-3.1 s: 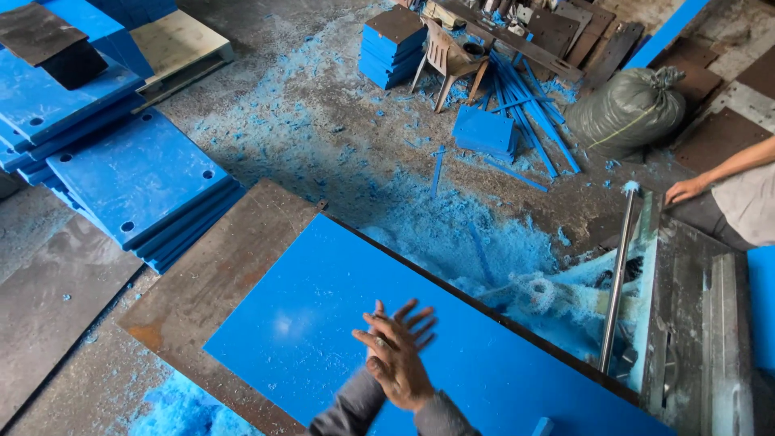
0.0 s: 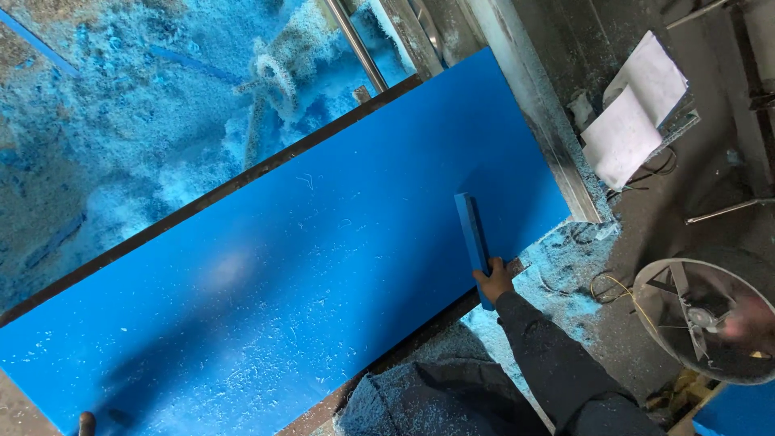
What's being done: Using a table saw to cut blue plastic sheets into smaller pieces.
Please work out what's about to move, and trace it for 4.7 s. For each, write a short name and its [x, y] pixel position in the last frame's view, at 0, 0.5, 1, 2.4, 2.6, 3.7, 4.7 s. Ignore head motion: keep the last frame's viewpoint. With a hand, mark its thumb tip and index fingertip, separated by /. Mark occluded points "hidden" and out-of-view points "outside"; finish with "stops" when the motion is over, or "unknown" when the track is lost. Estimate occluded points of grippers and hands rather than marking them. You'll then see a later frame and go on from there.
large blue plastic sheet: [297, 272] [288, 269] [306, 244] [289, 252] [280, 251] [293, 253] [378, 189]
blue plastic push stick: [475, 248] [471, 241] [461, 231] [470, 217] [472, 227] [465, 236] [562, 222]
right hand: [473, 272]/[493, 255] [469, 263]/[488, 250] [461, 261]/[483, 246] [463, 242]/[470, 244] [461, 246]/[485, 248] [462, 256]/[466, 250] [596, 244]/[588, 262]

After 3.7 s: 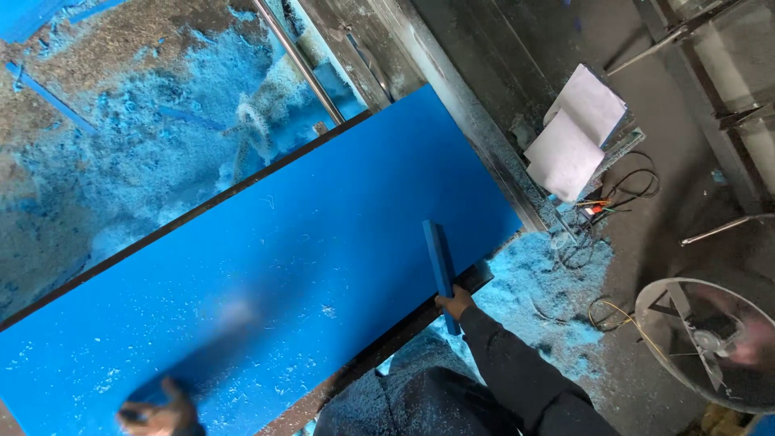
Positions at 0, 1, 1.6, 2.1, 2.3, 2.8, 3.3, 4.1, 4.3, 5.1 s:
large blue plastic sheet: [266, 291] [329, 232] [320, 249] [311, 249] [309, 246] [301, 245] [296, 242] [310, 223] [314, 218] [305, 209]
blue plastic push stick: [441, 274] [538, 258] [545, 260] [540, 258] [540, 256] [535, 253] [534, 246] [532, 235] [531, 232] [518, 221]
rusty metal sliding saw table: [339, 381] [339, 381] [344, 371] [339, 369] [336, 367] [331, 364] [328, 364] [331, 352] [332, 351] [321, 346]
right hand: [435, 295]/[441, 288] [565, 283]/[560, 302] [570, 281]/[569, 301] [563, 279]/[566, 299] [564, 276]/[566, 297] [560, 275]/[563, 296] [557, 267]/[561, 287] [554, 255]/[558, 276] [552, 252]/[557, 273] [540, 245]/[539, 258]

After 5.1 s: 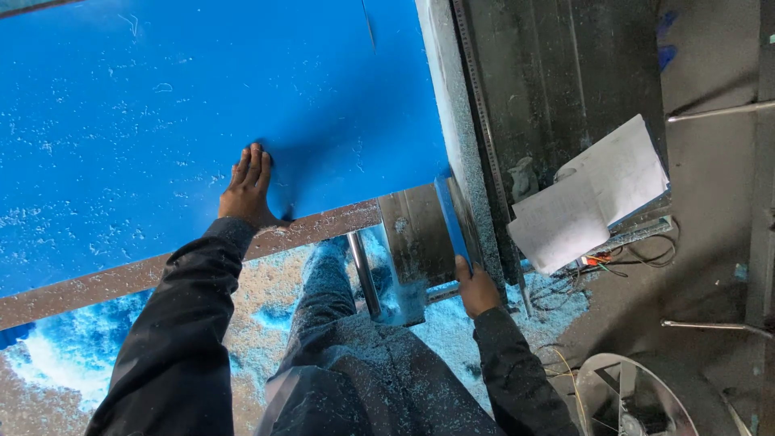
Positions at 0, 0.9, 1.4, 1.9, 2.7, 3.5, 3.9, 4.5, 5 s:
large blue plastic sheet: [182, 115] [169, 64] [161, 36] [167, 26] outside outside outside outside outside
blue plastic push stick: [454, 226] [447, 178] [441, 153] [435, 137] outside [361, 232] [234, 97] [217, 71] [206, 84]
rusty metal sliding saw table: [151, 274] [144, 222] [124, 195] [118, 175] [92, 142] [65, 105] [138, 68] [126, 144] [124, 157]
left hand: [290, 228]/[266, 154] [281, 180]/[252, 101] [269, 154]/[240, 69] [262, 140]/[231, 49] [252, 110]/[222, 19] [254, 60]/outside outside outside outside
right hand: [460, 264]/[459, 275] [453, 209]/[454, 234] [445, 186]/[447, 210] [439, 170]/[442, 196] [446, 25]/[441, 71] [336, 263]/[343, 281] [215, 140]/[233, 155] [194, 103]/[203, 126] [174, 116]/[192, 143]

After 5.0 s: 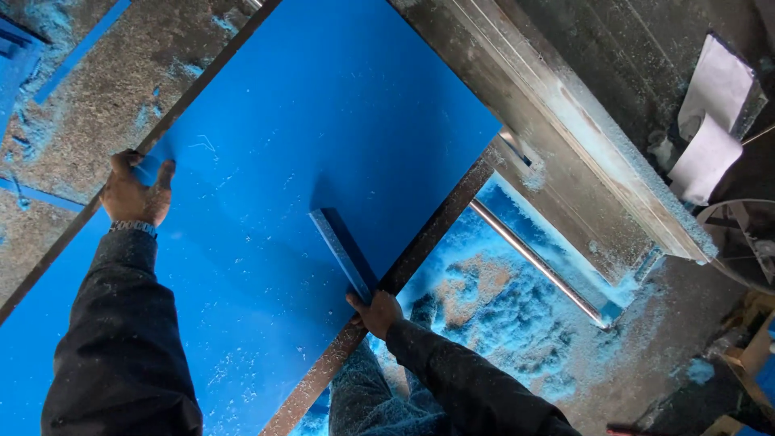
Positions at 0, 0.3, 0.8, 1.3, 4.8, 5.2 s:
large blue plastic sheet: [260, 218] [264, 228] [314, 257] [333, 272] [392, 324] [391, 318]
blue plastic push stick: [343, 257] [352, 269] [404, 282] [427, 285] [549, 264] [551, 259]
rusty metal sliding saw table: [333, 357] [349, 371] [406, 372] [434, 383] outside outside
left hand: [170, 169]/[132, 156] [178, 191]/[147, 187] [200, 234]/[182, 236] [226, 262]/[194, 262] outside outside
right hand: [348, 300]/[362, 307] [359, 314]/[380, 317] [420, 325]/[438, 310] [450, 328]/[462, 304] [562, 302]/[578, 284] [560, 299]/[578, 283]

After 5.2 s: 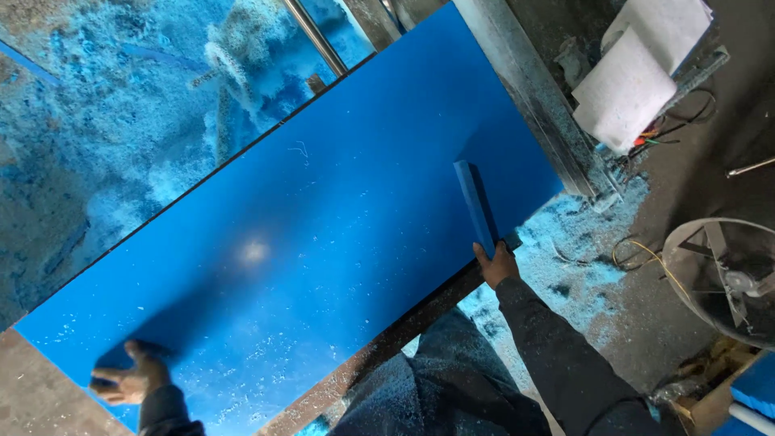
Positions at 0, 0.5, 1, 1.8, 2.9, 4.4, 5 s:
large blue plastic sheet: [297, 236] [335, 212] [360, 200] [342, 206] [329, 204] [301, 161] [305, 142]
blue plastic push stick: [477, 211] [529, 210] [577, 214] [577, 218] [562, 202] [539, 155] [530, 138]
rusty metal sliding saw table: [357, 366] [357, 366] [384, 360] [386, 345] [380, 338] [347, 294] [338, 274]
left hand: [128, 341]/[84, 374] [449, 268]/[412, 223] [457, 265]/[418, 216] [455, 262]/[423, 214] [446, 258]/[410, 206] [416, 216]/[375, 163] [404, 199]/[363, 145]
right hand: [477, 249]/[503, 241] [558, 246]/[541, 256] [606, 243]/[603, 262] [600, 243]/[602, 266] [584, 228]/[589, 251] [561, 178]/[573, 203] [551, 158]/[561, 185]

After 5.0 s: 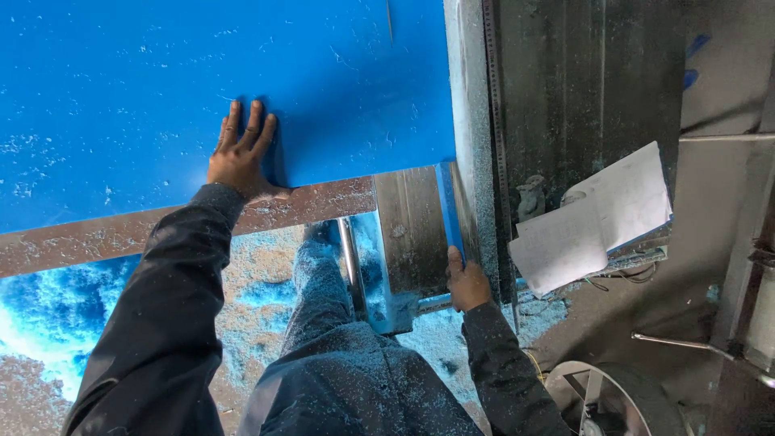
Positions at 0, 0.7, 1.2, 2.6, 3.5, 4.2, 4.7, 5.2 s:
large blue plastic sheet: [200, 73] [199, 59] [203, 39] outside [176, 16] [169, 95] [159, 186] [158, 221]
blue plastic push stick: [451, 218] [451, 192] [452, 169] [516, 164] [443, 291] [445, 303] [427, 299] [370, 262]
rusty metal sliding saw table: [139, 233] [132, 210] [123, 188] [95, 151] [119, 191] [133, 262] [155, 323] [135, 359]
left hand: [291, 198]/[274, 117] [285, 176]/[268, 90] [280, 155]/[263, 62] [264, 124]/[244, 34] [279, 153]/[256, 77] [302, 221]/[285, 161] [313, 289]/[297, 234] [309, 327]/[293, 281]
right hand: [453, 250]/[451, 280] [453, 225]/[453, 255] [455, 206]/[453, 237] [521, 217]/[504, 244] [444, 338]/[424, 351] [444, 353]/[425, 362] [416, 346]/[417, 352] [373, 313]/[402, 292]

